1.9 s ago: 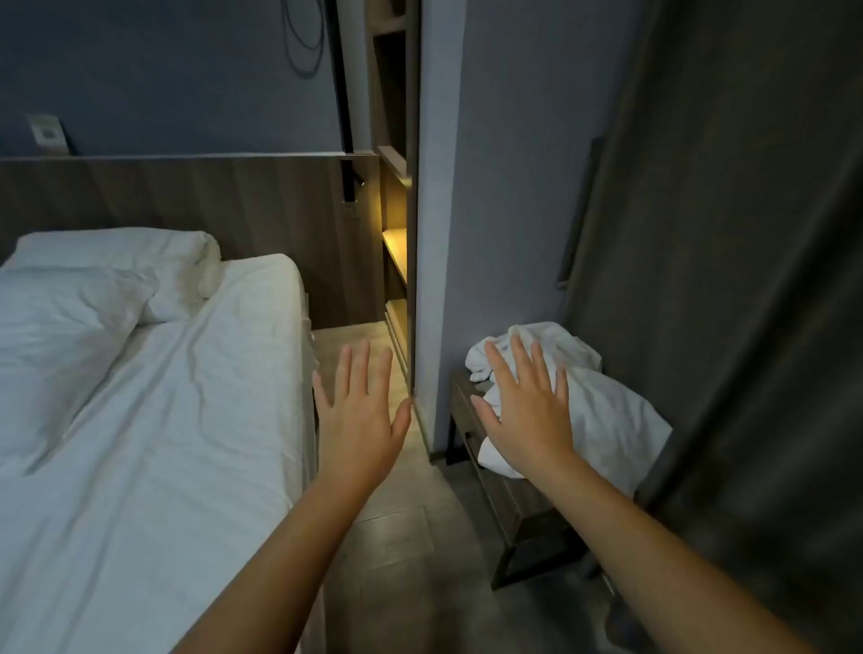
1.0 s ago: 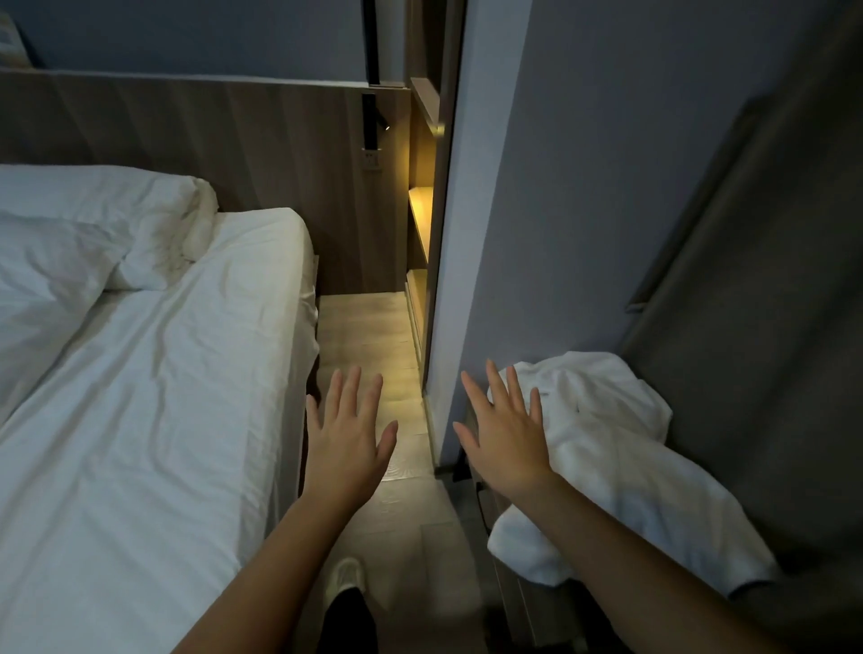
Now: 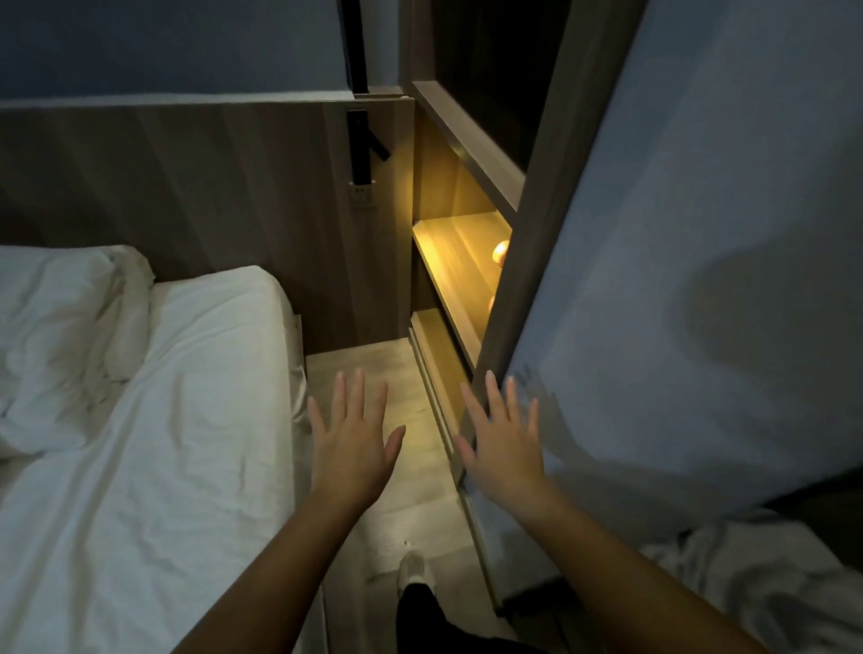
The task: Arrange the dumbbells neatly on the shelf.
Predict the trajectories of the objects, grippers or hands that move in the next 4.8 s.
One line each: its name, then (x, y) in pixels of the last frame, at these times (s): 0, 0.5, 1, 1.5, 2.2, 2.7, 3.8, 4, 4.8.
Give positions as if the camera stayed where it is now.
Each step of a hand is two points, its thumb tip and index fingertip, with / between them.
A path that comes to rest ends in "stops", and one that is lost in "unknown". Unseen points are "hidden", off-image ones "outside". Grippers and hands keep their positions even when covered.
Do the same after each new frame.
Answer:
pink dumbbell: (503, 252) (503, 252) (503, 252) (503, 252) (503, 252) (503, 252) (498, 266) (491, 267) (473, 257)
left hand: (404, 423)/(380, 378) (386, 310)/(373, 285) (388, 242)/(397, 224) (403, 243)/(418, 229) (377, 293)/(396, 279) (436, 289)/(455, 277) (496, 272)/(509, 270) (488, 276)/(504, 271) (466, 285)/(475, 272)
right hand: (453, 428)/(467, 379) (419, 317)/(433, 282) (411, 261)/(433, 239) (429, 260)/(454, 249) (393, 313)/(416, 302) (457, 300)/(480, 289) (500, 318)/(517, 300) (498, 316)/(516, 297) (498, 311)/(520, 285)

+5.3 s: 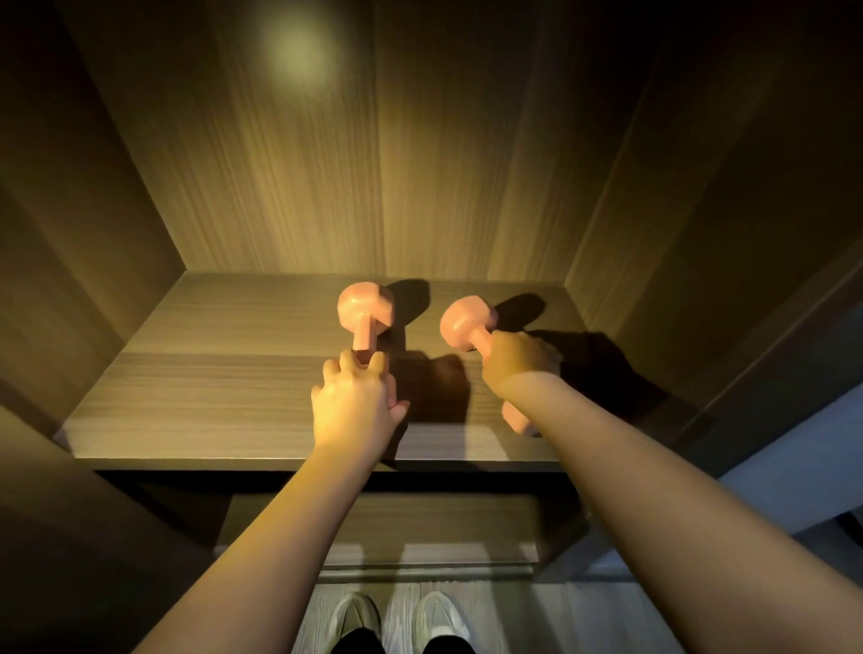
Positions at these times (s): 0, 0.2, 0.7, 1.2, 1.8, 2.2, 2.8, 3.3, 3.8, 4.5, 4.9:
pink dumbbell: (365, 344) (365, 344) (364, 344) (288, 332) (227, 307) (209, 297) (174, 285) stops
pink dumbbell: (495, 357) (462, 350) (456, 349) (395, 328) (348, 317) (342, 314) (328, 310) (322, 307) (327, 310) (243, 308) (241, 306)
left hand: (407, 395)/(380, 369) (408, 400)/(379, 361) (397, 410)/(376, 363) (305, 397)/(283, 340) (247, 369)/(215, 315) (224, 353)/(191, 305) (189, 326)/(150, 285) (171, 324)/(135, 276) (319, 356)/(329, 316) (235, 349)/(235, 319) (268, 358)/(261, 310)
right hand: (496, 356)/(501, 352) (467, 345)/(475, 338) (458, 420)/(462, 375) (382, 364)/(397, 350) (346, 373)/(337, 337) (343, 373)/(331, 336) (330, 367)/(317, 332) (330, 367)/(315, 330) (353, 366)/(359, 331) (265, 362)/(275, 322) (300, 382)/(309, 346)

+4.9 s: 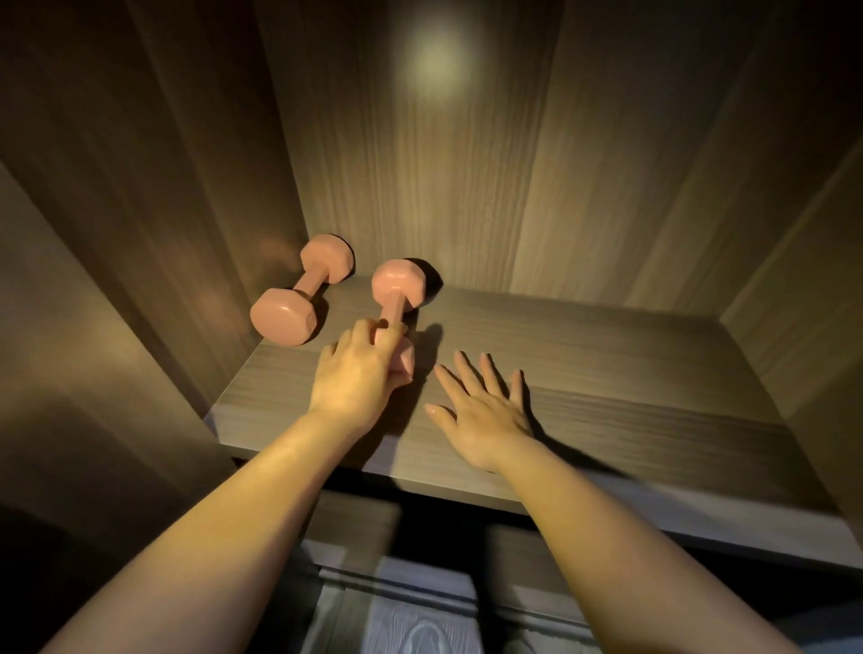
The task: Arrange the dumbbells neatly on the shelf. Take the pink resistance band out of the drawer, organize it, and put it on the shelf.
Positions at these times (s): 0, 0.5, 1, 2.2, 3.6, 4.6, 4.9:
pink dumbbell: (392, 314) (359, 296) (359, 289) (359, 290) (386, 287) (386, 287) hidden
left hand: (402, 369)/(399, 318) (341, 346)/(350, 295) (348, 341)/(356, 285) (355, 338)/(295, 328) (737, 641)/(647, 525) unknown
right hand: (429, 397)/(436, 360) (431, 398)/(438, 361) (431, 399)/(440, 360) (433, 399)/(440, 361) (759, 640)/(738, 525) unknown

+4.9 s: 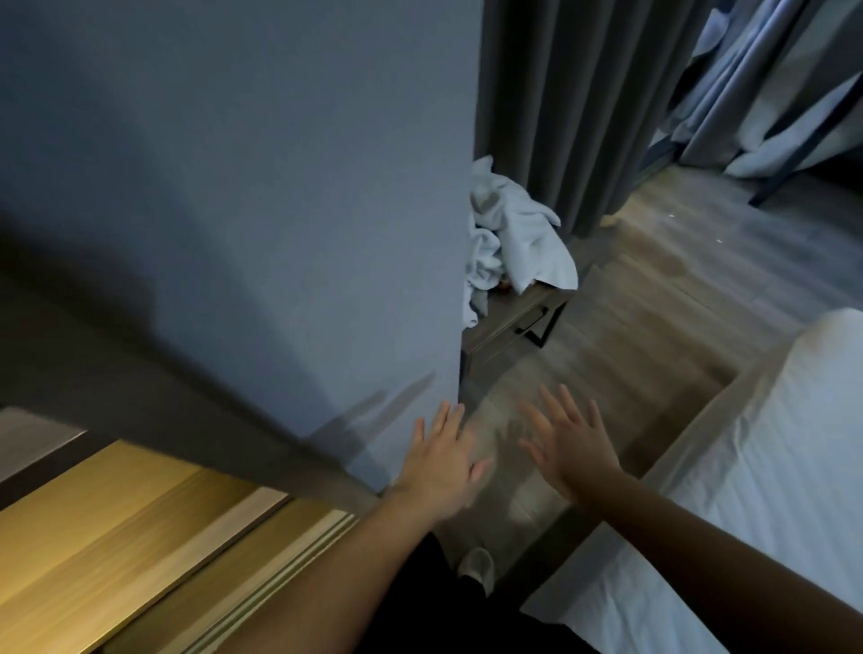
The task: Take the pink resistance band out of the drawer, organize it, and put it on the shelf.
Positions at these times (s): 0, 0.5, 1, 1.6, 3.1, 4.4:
wooden drawer with black handle: (523, 325) (523, 325) (523, 325) (523, 325) (576, 354) (551, 361)
left hand: (483, 454)/(472, 415) (522, 357)/(511, 337) (517, 341)/(507, 314) (513, 345)/(497, 318) (502, 354)/(497, 320) (586, 339)/(586, 346)
right hand: (520, 436)/(520, 396) (553, 351)/(552, 322) (537, 344)/(531, 325) (534, 350)/(522, 324) (596, 385)/(597, 383) (596, 337)/(593, 340)

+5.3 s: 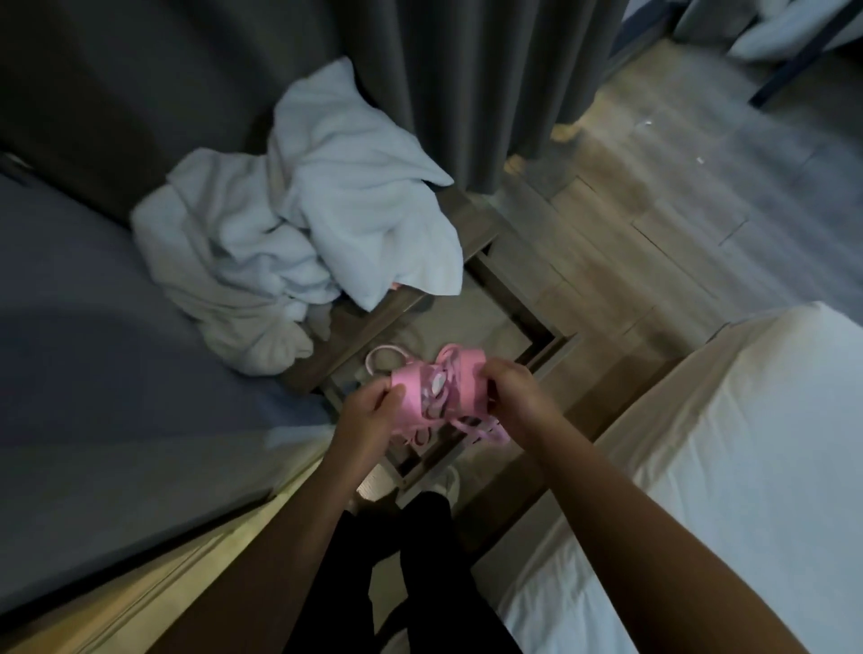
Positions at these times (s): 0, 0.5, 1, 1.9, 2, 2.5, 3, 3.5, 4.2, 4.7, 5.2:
pink resistance band with heart handles: (406, 394) (193, 557) outside outside outside outside outside outside outside outside outside
pink resistance band with heart handles: (469, 382) (328, 481) outside outside outside outside outside outside outside outside outside
left hand: (396, 390)/(409, 404) (235, 519)/(234, 553) outside outside outside outside outside outside outside outside outside
right hand: (475, 371)/(465, 373) (333, 464)/(342, 450) outside outside outside outside outside outside outside outside outside

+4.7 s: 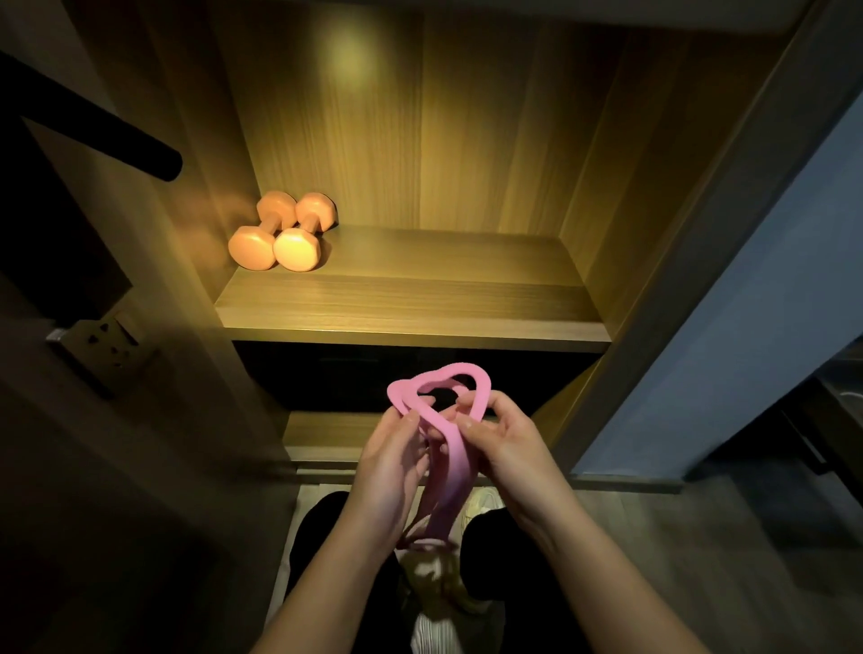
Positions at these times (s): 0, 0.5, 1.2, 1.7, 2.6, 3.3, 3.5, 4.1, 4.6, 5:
pink resistance band with heart handles: (433, 475) (429, 492) (433, 502) (441, 500) (465, 393) (462, 373) (471, 384) (462, 392) (461, 413) (462, 417)
pink resistance band with heart handles: (457, 472) (445, 491) (436, 499) (443, 498) (467, 390) (462, 369) (470, 379) (463, 389) (461, 410) (461, 411)
left hand: (418, 412)/(435, 396) (424, 426)/(438, 407) (422, 423)/(415, 408) (436, 433)/(426, 424) (487, 412)/(473, 401) (411, 423)/(402, 411) (380, 465)/(372, 454) (332, 420)/(337, 423) (332, 424)/(334, 433) (332, 422)/(339, 434)
right hand: (453, 415)/(449, 398) (461, 422)/(476, 403) (464, 423)/(465, 406) (479, 423)/(470, 410) (512, 253)/(511, 266) (593, 275)/(588, 286) (604, 291)/(599, 302) (602, 342)/(596, 352) (604, 365)/(594, 375) (603, 379)/(592, 389)

